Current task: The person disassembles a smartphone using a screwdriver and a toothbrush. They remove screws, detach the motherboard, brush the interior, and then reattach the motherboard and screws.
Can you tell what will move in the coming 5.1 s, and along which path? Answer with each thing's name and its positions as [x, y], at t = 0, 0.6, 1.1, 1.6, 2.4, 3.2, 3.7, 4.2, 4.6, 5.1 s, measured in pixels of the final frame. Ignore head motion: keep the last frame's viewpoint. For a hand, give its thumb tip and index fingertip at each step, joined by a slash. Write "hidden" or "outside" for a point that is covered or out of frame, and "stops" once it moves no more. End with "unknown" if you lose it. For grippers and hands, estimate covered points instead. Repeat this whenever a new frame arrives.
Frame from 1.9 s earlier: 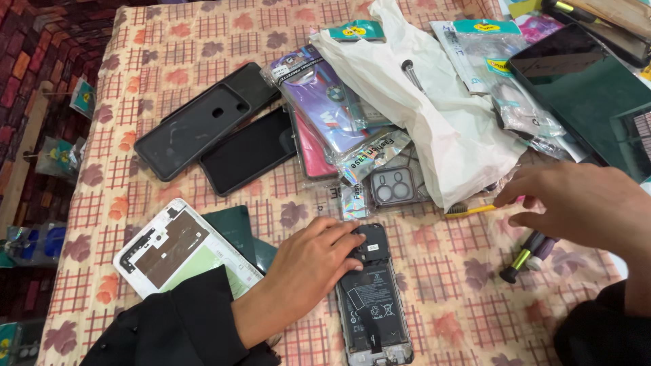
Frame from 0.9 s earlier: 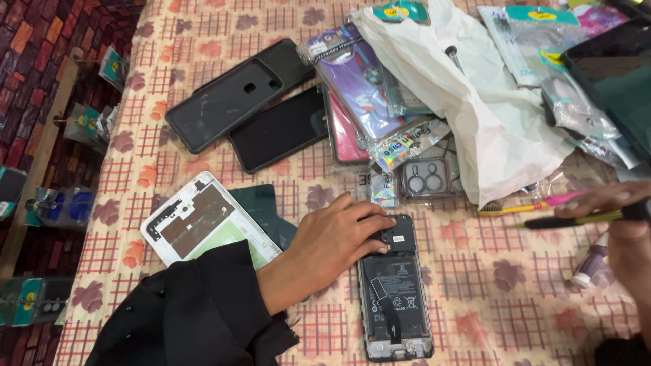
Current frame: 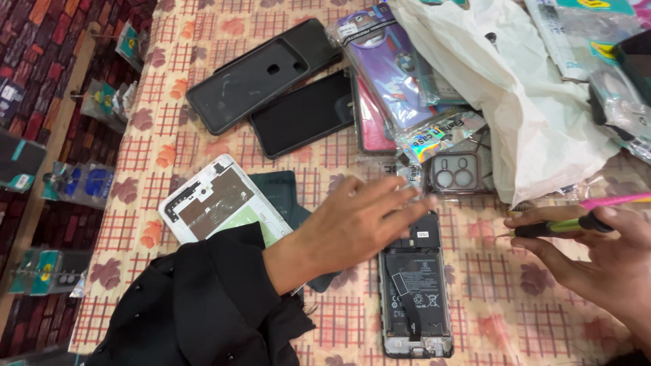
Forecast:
green and black screwdriver: [561, 227] [557, 231] [546, 232] [546, 246] [545, 245] [543, 245] [552, 228] [548, 232] [545, 236] [550, 220]
left hand: [409, 235]/[432, 200] [351, 215]/[348, 216] [407, 224]/[411, 222] [407, 222]/[404, 222] [408, 220]/[406, 220] [401, 222]/[406, 223] [395, 235]/[405, 229] [396, 236]/[414, 228] [394, 233]/[414, 225] [403, 252]/[412, 224]
right hand: [528, 242]/[568, 198] [585, 206]/[532, 229] [532, 244]/[520, 225] [517, 253]/[557, 228] [515, 254]/[556, 225] [517, 253]/[562, 225] [522, 249]/[526, 221] [525, 254]/[565, 219] [527, 255]/[517, 230] [521, 242]/[574, 199]

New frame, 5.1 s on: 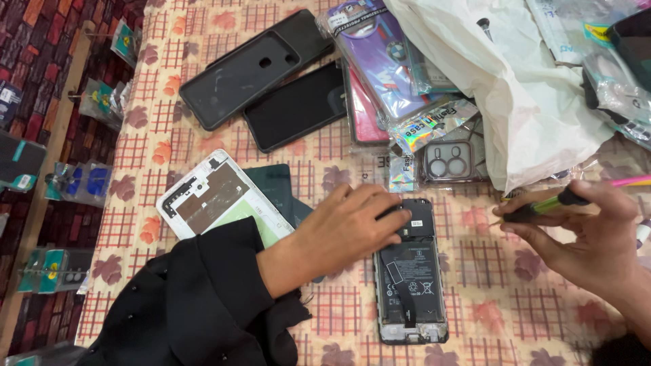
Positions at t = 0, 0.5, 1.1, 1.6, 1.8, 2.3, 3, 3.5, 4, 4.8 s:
green and black screwdriver: [542, 206] [446, 197] [447, 202] [447, 206] [442, 203] [437, 207] [443, 206] [441, 206] [430, 205] [446, 210]
left hand: [396, 243]/[405, 215] [389, 243]/[402, 224] [382, 238]/[396, 224] [384, 241]/[396, 225] [383, 242]/[397, 225] [385, 241]/[395, 223] [386, 243]/[396, 226] [383, 241]/[396, 222] [384, 240]/[395, 224] [388, 241]/[389, 205]
right hand: [515, 230]/[566, 185] [429, 220]/[466, 177] [428, 223]/[459, 181] [430, 220]/[447, 187] [432, 221]/[455, 201] [424, 224]/[448, 195] [434, 217]/[465, 187] [420, 227]/[456, 185] [430, 222]/[452, 200] [421, 219]/[470, 188]

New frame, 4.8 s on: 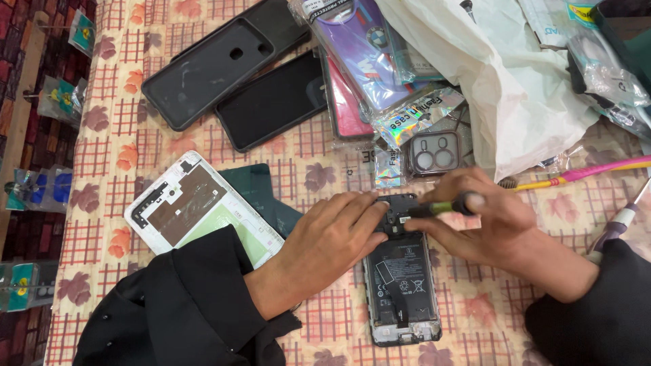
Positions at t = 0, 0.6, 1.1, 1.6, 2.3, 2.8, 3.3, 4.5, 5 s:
green and black screwdriver: [439, 208] [428, 210] [416, 223] [466, 188] [469, 203] [457, 213] [428, 211] [433, 200] [425, 207]
left hand: [381, 241]/[380, 205] [381, 241]/[380, 206] [381, 239]/[377, 214] [380, 246]/[378, 208] [367, 229]/[374, 212] [378, 243]/[379, 216] [381, 251]/[376, 212] [381, 247]/[377, 214] [380, 246]/[377, 209]
right hand: [414, 217]/[466, 186] [430, 215]/[446, 199] [425, 224]/[430, 225] [432, 209]/[500, 178] [430, 218]/[506, 198] [422, 220]/[492, 210] [408, 226]/[452, 203] [432, 217]/[462, 196] [415, 245]/[454, 203]

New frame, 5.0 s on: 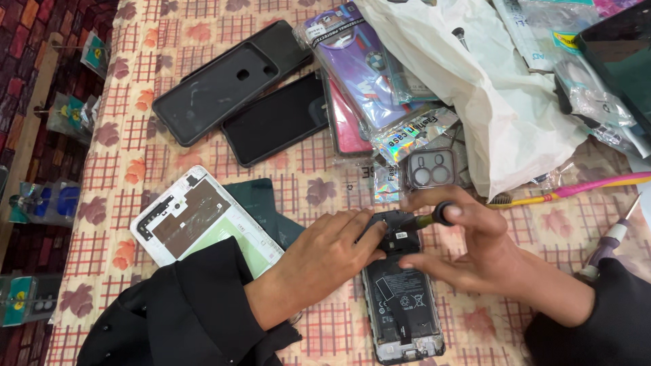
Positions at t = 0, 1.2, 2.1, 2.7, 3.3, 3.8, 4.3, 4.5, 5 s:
green and black screwdriver: [423, 221] [499, 213] [478, 200] [460, 195] [397, 212] [380, 233] [405, 235] stops
black plastic motherboard cover: [395, 233] [393, 229] [362, 214] [342, 204] [315, 279] [314, 271] stops
left hand: [380, 259]/[377, 223] [370, 248]/[384, 224] [349, 222]/[359, 204] [345, 211]/[350, 198] [327, 275]/[342, 280] [329, 274]/[342, 269] stops
right hand: [414, 258]/[451, 216] [451, 218]/[498, 194] [440, 214]/[523, 185] [436, 213]/[496, 176] [376, 250]/[434, 179] [369, 255]/[409, 209] [430, 217]/[375, 246] [446, 217]/[381, 248] [446, 218]/[382, 248]

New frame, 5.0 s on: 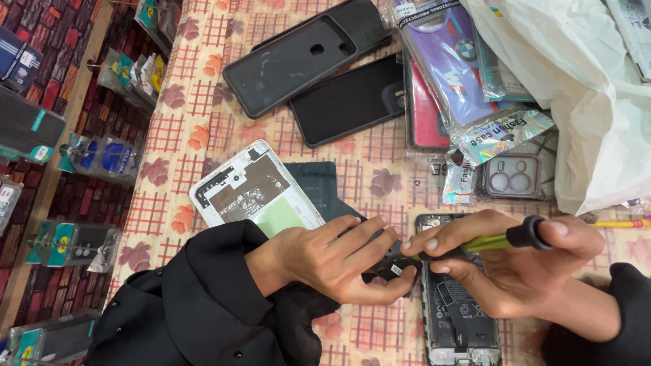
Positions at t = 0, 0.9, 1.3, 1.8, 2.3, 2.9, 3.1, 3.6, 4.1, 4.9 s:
green and black screwdriver: [480, 244] [483, 248] [466, 256] [465, 239] [459, 257] [465, 247] [457, 248] [457, 234] [462, 236] [454, 235]
left hand: [395, 270]/[411, 266] [395, 269]/[409, 267] [395, 268]/[410, 266] [392, 264]/[409, 264] [394, 270]/[405, 265] [397, 269]/[405, 261] [399, 271]/[407, 263] [390, 257]/[402, 262] stops
right hand: [535, 231]/[448, 252] [540, 235]/[449, 260] [446, 278]/[504, 244] [440, 258]/[502, 213] [435, 285]/[481, 237] [448, 258]/[506, 236] [427, 262]/[494, 223] [433, 259]/[500, 209] [439, 253]/[472, 212] [440, 258]/[485, 219]

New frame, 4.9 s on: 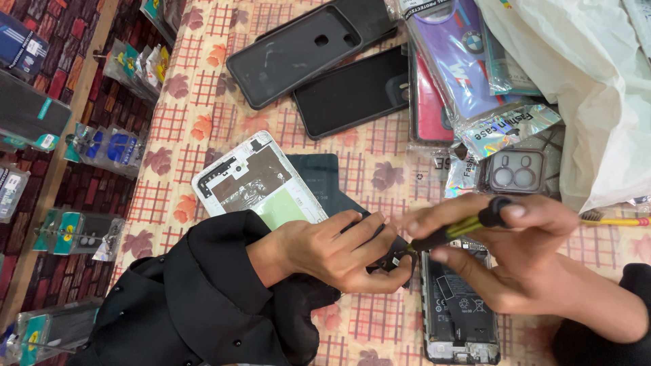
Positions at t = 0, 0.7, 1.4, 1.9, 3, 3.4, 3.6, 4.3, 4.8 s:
green and black screwdriver: [458, 230] [460, 252] [455, 239] [463, 203] [466, 180] [467, 182] [471, 185] [484, 230] [481, 242]
black plastic motherboard cover: [392, 255] [389, 251] [393, 252] [398, 245] [387, 236] [387, 241] [383, 231] [397, 277] [396, 277]
left hand: [392, 255]/[403, 255] [393, 255]/[403, 251] [396, 255]/[404, 249] [389, 245]/[397, 236] [371, 232]/[381, 223] [371, 235]/[388, 225] [376, 246]/[387, 241] [383, 273]/[388, 280] [382, 275]/[386, 279]
right hand: [442, 253]/[489, 214] [476, 254]/[436, 254] [424, 253]/[478, 209] [429, 227]/[489, 171] [440, 212]/[513, 142] [444, 211]/[517, 142] [443, 213]/[520, 146] [455, 259]/[548, 191] [448, 275]/[482, 211]

